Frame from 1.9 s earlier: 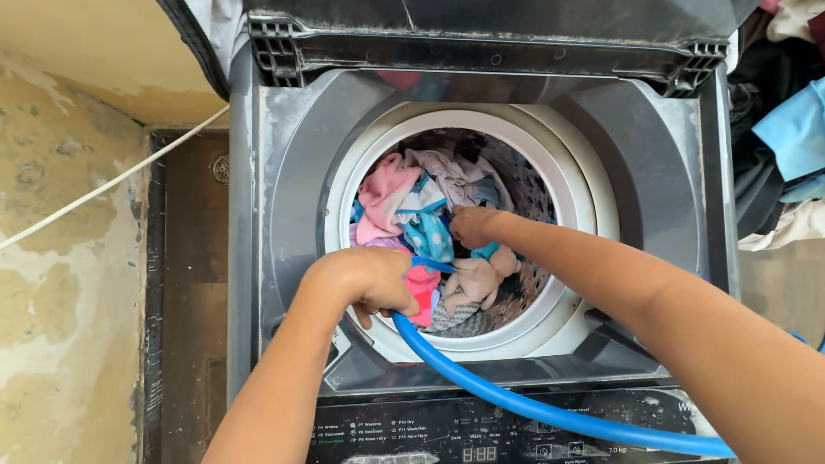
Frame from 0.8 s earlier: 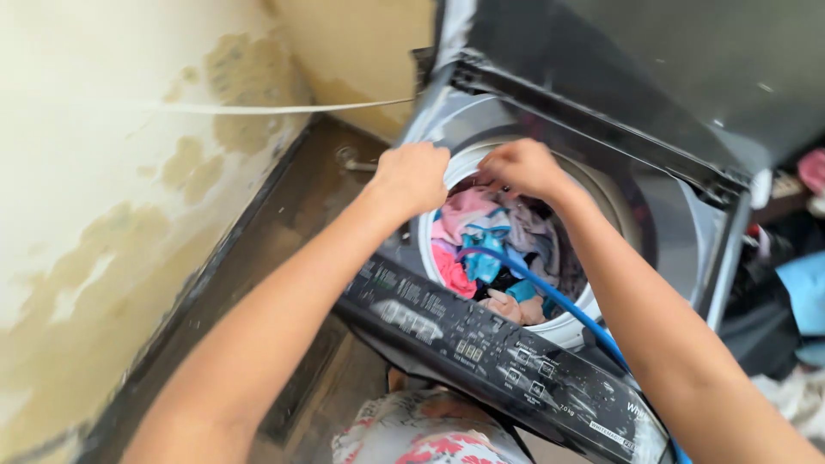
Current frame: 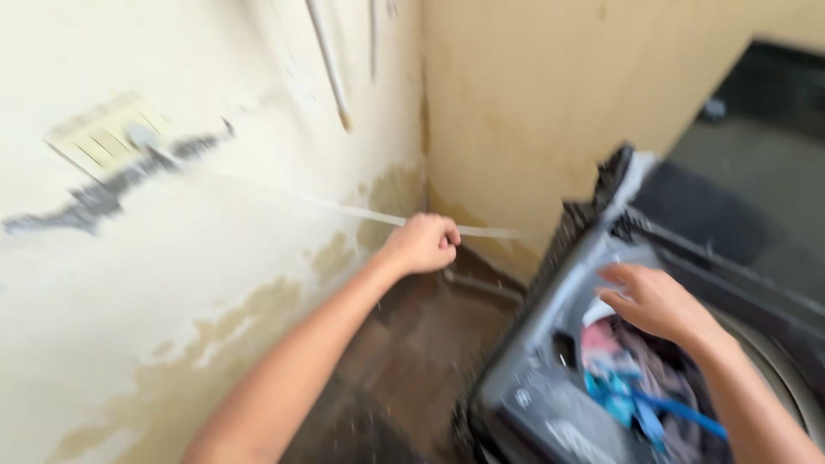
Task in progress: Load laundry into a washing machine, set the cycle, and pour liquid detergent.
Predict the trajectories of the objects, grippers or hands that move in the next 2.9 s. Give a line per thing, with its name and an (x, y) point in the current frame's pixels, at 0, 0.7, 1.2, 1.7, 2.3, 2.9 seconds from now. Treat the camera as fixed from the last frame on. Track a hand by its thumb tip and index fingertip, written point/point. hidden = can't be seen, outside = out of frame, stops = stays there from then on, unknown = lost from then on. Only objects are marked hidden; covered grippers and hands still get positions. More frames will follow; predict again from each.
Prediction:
blue Rin detergent pouch: hidden outside outside (313, 49) (813, 358) outside
left hand: (445, 248)/(451, 242) (156, 97)/(104, 47) (114, 114)/(113, 91) (200, 56)/(215, 51) (768, 197)/(734, 210) outside
right hand: (597, 301)/(602, 278) outside outside (391, 32)/(402, 34) outside outside

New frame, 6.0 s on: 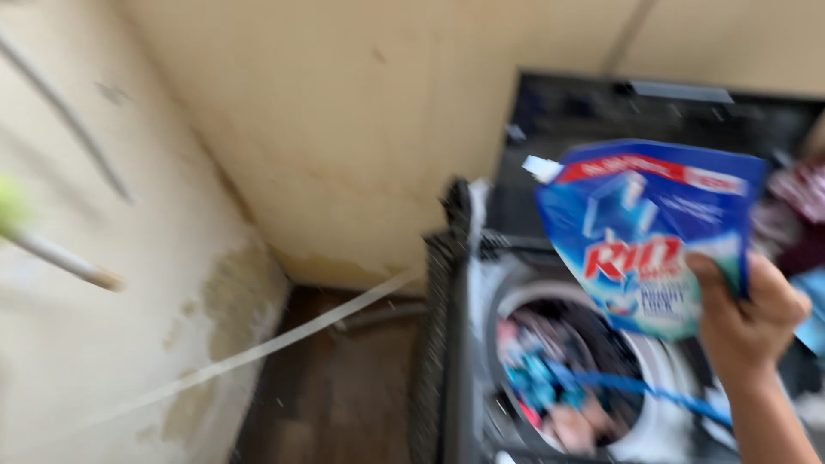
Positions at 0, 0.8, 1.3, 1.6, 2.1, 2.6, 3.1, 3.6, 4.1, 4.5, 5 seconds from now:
blue Rin detergent pouch: (644, 238) (717, 346) (712, 329) (704, 325) (687, 322) (684, 323) (689, 330) (695, 326) (668, 314) (687, 316) (673, 317)
small green measuring cup: hidden (583, 346) (584, 333) (581, 330) (573, 330) (576, 330) (582, 334) (590, 340) (596, 346) (609, 373) (610, 372)
right hand: (702, 265)/(706, 263) (771, 317)/(722, 294) (752, 295)/(720, 279) (740, 287)/(716, 274) (707, 282)/(699, 269) (701, 287)/(691, 275) (696, 308)/(659, 285) (697, 301)/(667, 286) (694, 300)/(684, 268) (761, 297)/(715, 242) (753, 340)/(723, 279)

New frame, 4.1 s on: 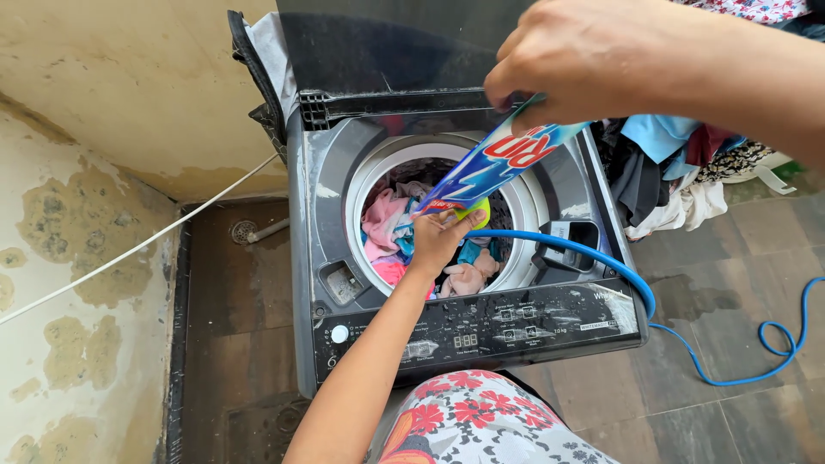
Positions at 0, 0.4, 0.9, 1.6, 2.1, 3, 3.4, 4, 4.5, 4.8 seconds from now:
blue Rin detergent pouch: (505, 157) (544, 160) (541, 167) (549, 173) (565, 163) (644, 137) (670, 129) (674, 123) (708, 127) (705, 125)
small green measuring cup: (476, 214) (490, 237) (489, 235) (479, 223) (473, 219) (494, 151) (526, 119) (439, 214) (414, 220) hidden
left hand: (481, 216)/(474, 199) (494, 238)/(490, 218) (494, 239)/(491, 220) (492, 235)/(468, 187) (490, 236)/(449, 169) (507, 176)/(494, 124) (537, 153)/(531, 91) (443, 236)/(448, 201) (404, 230)/(414, 209) (400, 221)/(414, 206)
right hand: (527, 134)/(516, 100) (605, 121)/(564, 71) (606, 171)/(584, 116) (594, 151)/(592, 115) (627, 133)/(621, 108) (692, 186)/(679, 146) (692, 170)/(653, 149) (690, 158)/(654, 148) (723, 159)/(684, 149) (723, 162)/(686, 149)

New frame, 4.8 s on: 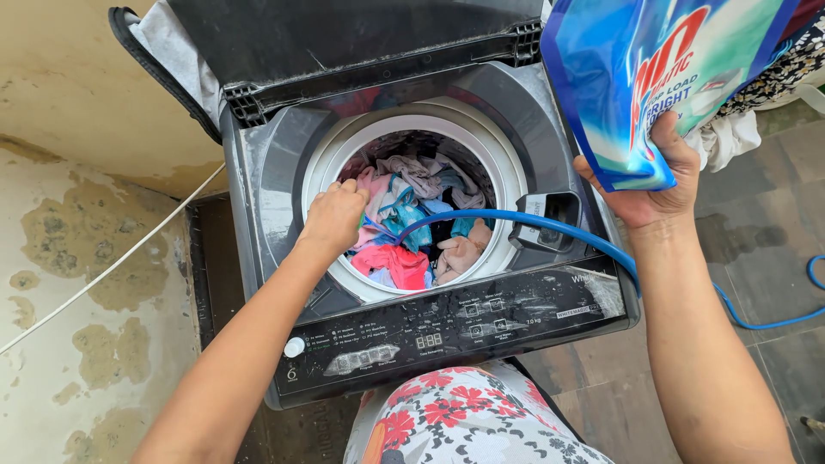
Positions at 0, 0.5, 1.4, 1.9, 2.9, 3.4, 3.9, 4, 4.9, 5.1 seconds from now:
blue Rin detergent pouch: (652, 75) (631, 79) (436, 142) (384, 131) (410, 91) (409, 101) (408, 113) (408, 117) (400, 129) (403, 129)
small green measuring cup: hidden hidden (351, 221) (348, 214) (351, 207) (351, 205) (351, 206) (350, 202) (344, 206) (341, 206)
left hand: (347, 224)/(359, 205) (360, 220)/(371, 209) (373, 239)/(351, 197) (368, 234)/(348, 195) (369, 230)/(346, 189) (370, 227)/(347, 187) (368, 228)/(348, 186) (368, 226)/(347, 184) stops
right hand: (677, 119)/(635, 106) (663, 111)/(617, 99) (499, 103)/(499, 74) (419, 63)/(409, 17) outside unknown

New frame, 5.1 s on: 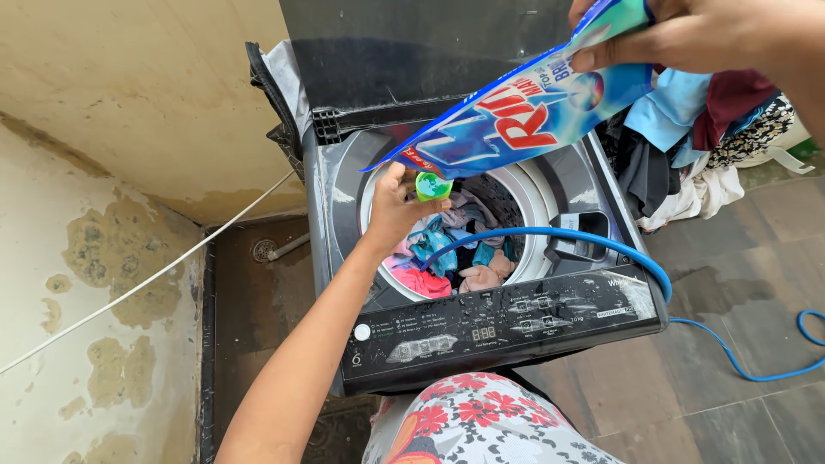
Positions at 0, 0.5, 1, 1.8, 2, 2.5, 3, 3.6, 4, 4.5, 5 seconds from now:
blue Rin detergent pouch: (518, 115) (531, 111) (550, 121) (603, 104) (604, 107) (600, 107) (616, 105) (619, 101) (648, 94) (554, 126) (510, 124)
small green measuring cup: (433, 187) (429, 182) (427, 181) hidden hidden hidden (419, 209) (422, 199) (425, 192) (434, 202) (439, 202)
left hand: (450, 205)/(435, 168) (444, 202)/(435, 171) (440, 202)/(432, 164) (397, 223)/(408, 209) (396, 218)/(407, 212) (423, 219)/(424, 215) (430, 238)/(431, 227) (414, 232)/(428, 218) (441, 215)/(429, 183) (447, 220)/(435, 184) (453, 219)/(439, 192)
right hand: (581, 66)/(581, 38) (604, 77)/(599, 52) (619, 115)/(609, 90) (667, 108)/(658, 75) (668, 110)/(660, 77) (663, 121)/(661, 88) (672, 118)/(669, 85) (677, 118)/(671, 88) (689, 117)/(668, 83) (630, 107)/(627, 75) (564, 89)/(569, 73)

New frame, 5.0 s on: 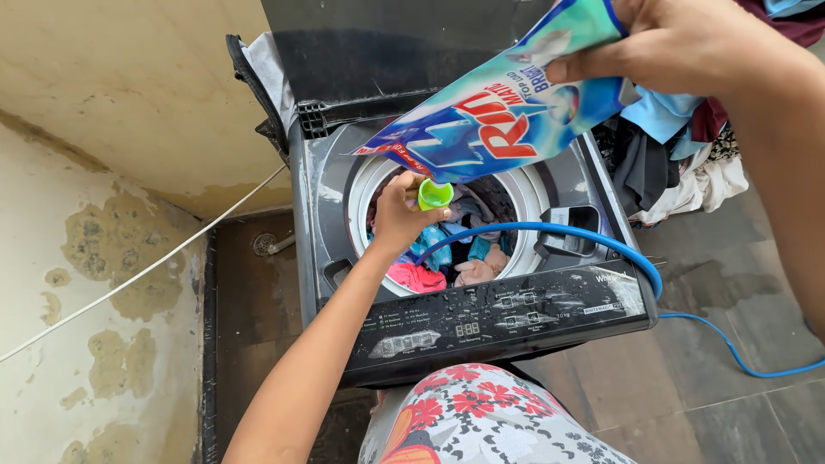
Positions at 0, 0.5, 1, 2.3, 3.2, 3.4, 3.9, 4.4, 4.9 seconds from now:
blue water hose: (575, 232) (575, 232) (575, 232) (575, 232) (575, 232) (593, 232) (588, 208) (643, 124) (643, 128)
blue Rin detergent pouch: (503, 116) (492, 114) (533, 88) (608, 108) (428, 131) (430, 129) (400, 133) (390, 211) (404, 203)
small green measuring cup: (434, 196) (434, 195) (416, 195) hidden (404, 152) (414, 170) (391, 179) (449, 205) (464, 204)
left hand: (449, 214)/(434, 185) (447, 214)/(433, 185) (428, 209)/(421, 177) (413, 213)/(420, 201) (423, 158)/(415, 133) (436, 183)/(420, 147) (415, 192)/(398, 159) (452, 219)/(448, 193) (454, 218)/(455, 202)
right hand: (559, 79)/(565, 62) (539, 74)/(547, 51) (609, 67)/(603, 42) (671, 127)/(666, 99) (546, 209)/(538, 179) (480, 236)/(478, 221) (484, 209)/(478, 204) (694, 137)/(687, 115) (685, 140)/(676, 115)

